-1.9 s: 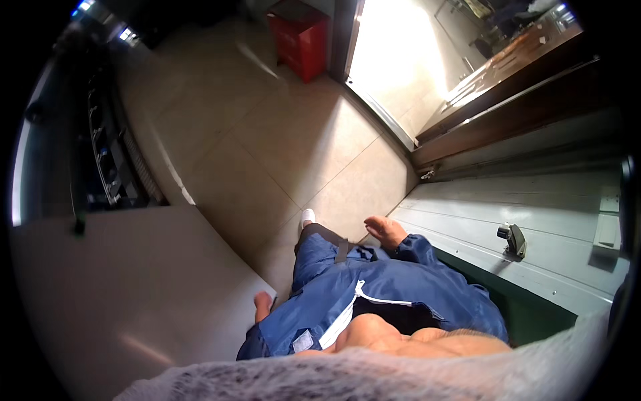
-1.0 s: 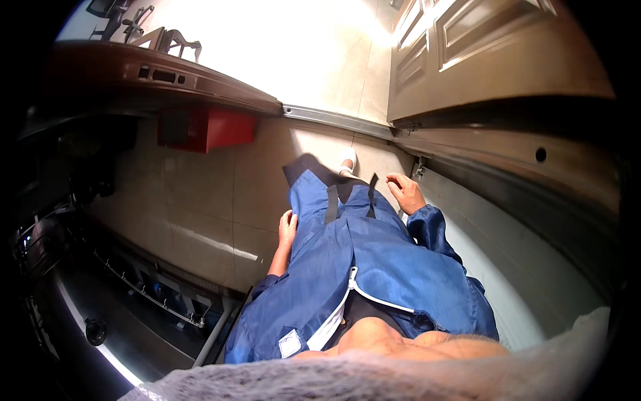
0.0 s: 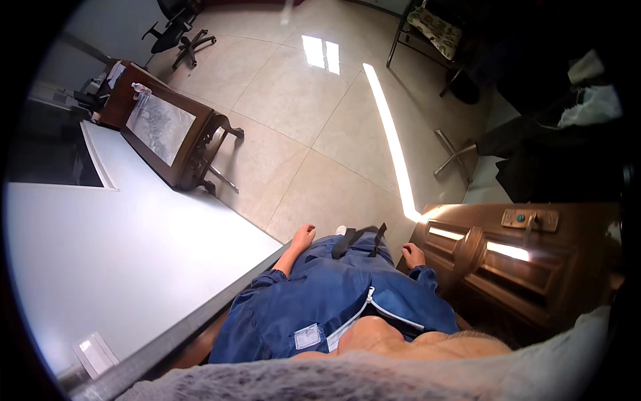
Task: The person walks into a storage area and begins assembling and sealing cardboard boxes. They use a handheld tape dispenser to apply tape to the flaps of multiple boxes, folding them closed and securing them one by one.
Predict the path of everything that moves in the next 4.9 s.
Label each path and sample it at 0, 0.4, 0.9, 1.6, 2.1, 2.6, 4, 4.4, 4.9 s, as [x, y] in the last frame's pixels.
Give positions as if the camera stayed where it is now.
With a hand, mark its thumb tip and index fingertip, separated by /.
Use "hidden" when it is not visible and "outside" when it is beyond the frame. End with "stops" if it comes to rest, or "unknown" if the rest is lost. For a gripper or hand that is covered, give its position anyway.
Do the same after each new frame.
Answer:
left hand: [313, 231]/[312, 227] [292, 183]/[291, 184] [308, 164]/[308, 167] [316, 154]/[306, 166] [293, 152]/[296, 156] [246, 104]/[249, 106] outside outside outside
right hand: [402, 248]/[404, 245] [384, 160]/[386, 159] [314, 166]/[311, 162] [309, 149]/[300, 146] [309, 116]/[306, 117] [341, 60]/[344, 64] [187, 16]/[188, 18] [187, 22]/[186, 23] [190, 23]/[191, 23]

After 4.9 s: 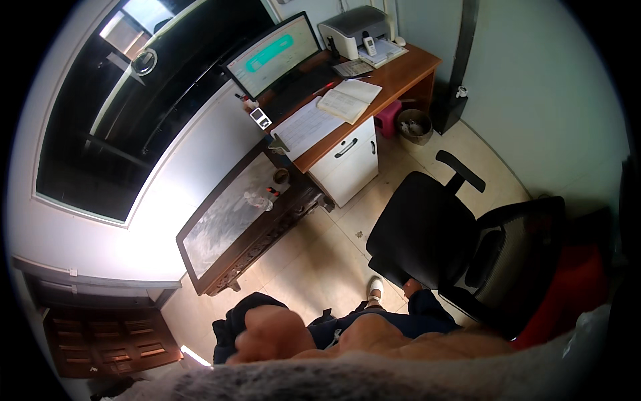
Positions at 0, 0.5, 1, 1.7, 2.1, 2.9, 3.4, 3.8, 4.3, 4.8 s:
left hand: [268, 361]/[275, 360] [329, 313]/[345, 353] [216, 348]/[245, 372] [178, 396]/[173, 394] [163, 334]/[163, 337] [194, 374]/[198, 375] [157, 346]/[159, 346] [155, 342]/[157, 343] [123, 295]/[124, 294] [125, 294]/[127, 293]
right hand: [404, 285]/[405, 286] [405, 283]/[407, 286] [400, 283]/[401, 285] [341, 304]/[345, 307] [288, 293]/[292, 294] [191, 293]/[193, 294] [173, 292]/[174, 289] [147, 291]/[148, 291] [148, 275]/[149, 275] [127, 250]/[128, 250]

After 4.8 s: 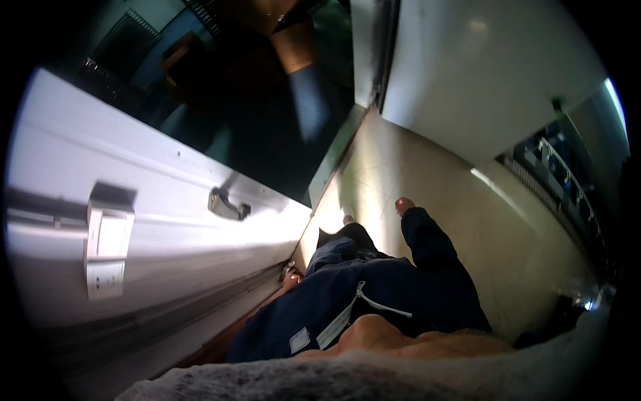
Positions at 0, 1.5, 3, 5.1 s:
left hand: [298, 272]/[301, 270] [275, 180]/[278, 181] [122, 101]/[120, 101] [107, 148]/[107, 144]
right hand: [397, 202]/[398, 205] [285, 92]/[286, 95] [163, 91]/[163, 93] [102, 122]/[101, 121]

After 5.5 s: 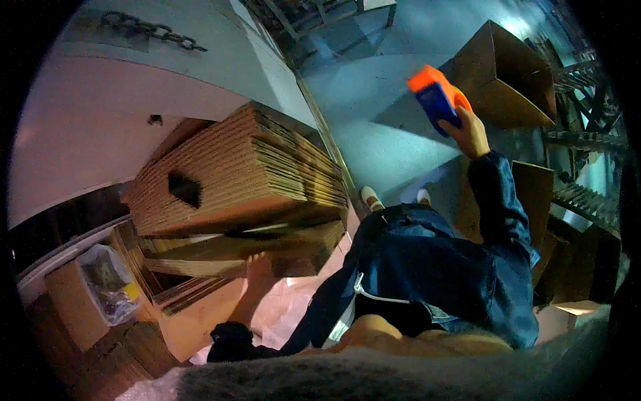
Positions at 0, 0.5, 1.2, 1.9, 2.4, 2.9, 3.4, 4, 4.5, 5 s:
orange and blue tape dispenser: [439, 98] [413, 189] [319, 233] [294, 255] [329, 244] [343, 224] [479, 163] [485, 169] [473, 194] [469, 207]
bundle of flattened cardboard boxes: [245, 254] [265, 256] [251, 271] [269, 273] [284, 278] [293, 282] [346, 218] [355, 139] [334, 112] [311, 115]
left hand: [280, 275]/[270, 254] [276, 273]/[270, 256] [274, 273]/[275, 265] [278, 301]/[265, 285] [299, 301]/[290, 285] [297, 303]/[277, 286] [319, 244]/[297, 207] [337, 88]/[304, 73] [312, 91]/[300, 63] [303, 157]/[292, 143]
right hand: [442, 123]/[452, 118] [415, 193]/[411, 175] [329, 279]/[315, 253] [318, 291]/[304, 273] [357, 281]/[343, 265] [378, 282]/[365, 255] [491, 195]/[492, 182] [500, 181]/[497, 178] [490, 200]/[488, 197] [481, 217]/[480, 214]

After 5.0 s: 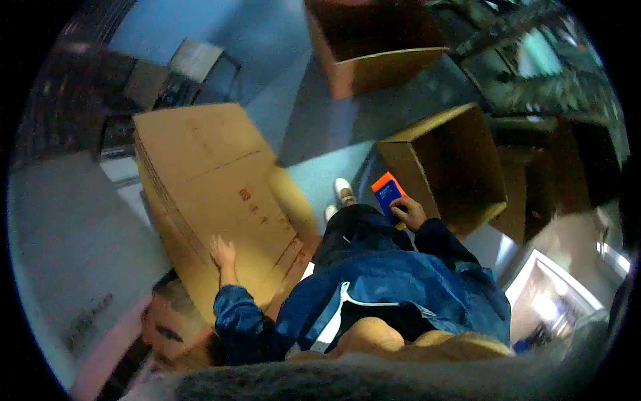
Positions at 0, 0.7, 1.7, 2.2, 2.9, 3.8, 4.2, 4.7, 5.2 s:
orange and blue tape dispenser: [391, 198] [414, 280] [442, 199] [307, 196] [308, 164] [506, 232] [462, 257] [447, 274] [425, 226]
bundle of flattened cardboard boxes: [220, 200] [231, 205] [238, 214] [299, 197] stops
folding cardboard box with red print: hidden hidden hidden [241, 191] [259, 180] [396, 185] [402, 187] [400, 191] [365, 182]
left hand: [230, 242]/[217, 235] [209, 233]/[202, 235] [222, 240]/[217, 245] [257, 231]/[247, 218] [285, 244]/[287, 229] [444, 231]/[431, 230] [428, 236]/[414, 233] [429, 246]/[426, 241] [387, 212]/[379, 202]
right hand: [395, 210]/[395, 207] [411, 279]/[412, 278] [438, 204]/[438, 201] [296, 198]/[305, 193] [301, 173]/[311, 164] [506, 238]/[518, 230] [464, 261]/[470, 256] [447, 278]/[454, 276] [427, 239]/[429, 232]

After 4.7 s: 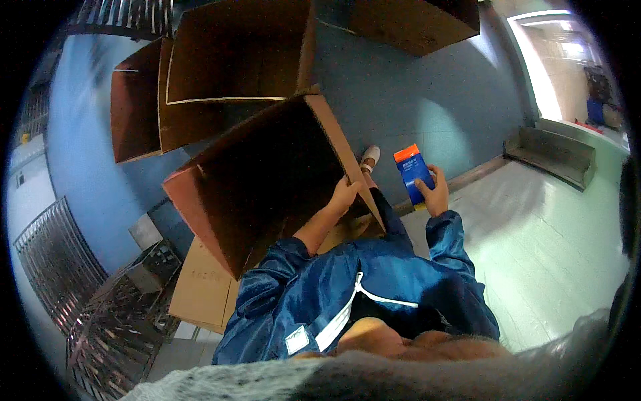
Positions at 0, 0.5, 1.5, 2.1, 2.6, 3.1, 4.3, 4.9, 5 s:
orange and blue tape dispenser: [415, 175] [342, 161] [298, 143] [313, 133] [312, 115] [351, 101] [272, 198] [276, 192] [276, 191]
folding cardboard box with red print: [270, 185] [272, 188] [295, 174] [299, 177] [294, 176] [297, 173] [299, 169] [283, 176] [282, 176]
left hand: [356, 181]/[356, 174] [313, 183]/[304, 180] [313, 185]/[278, 194] [314, 195]/[288, 195] [239, 241]/[233, 240] [240, 201]/[232, 195] [253, 192]/[236, 187] [255, 194]/[263, 190] [256, 190]/[263, 186]
right hand: [416, 181]/[427, 167] [354, 173]/[355, 159] [316, 159]/[314, 140] [315, 138]/[323, 127] [315, 116]/[317, 114] [364, 98]/[362, 98] [278, 196]/[277, 184] [281, 191]/[278, 180] [280, 191]/[279, 181]

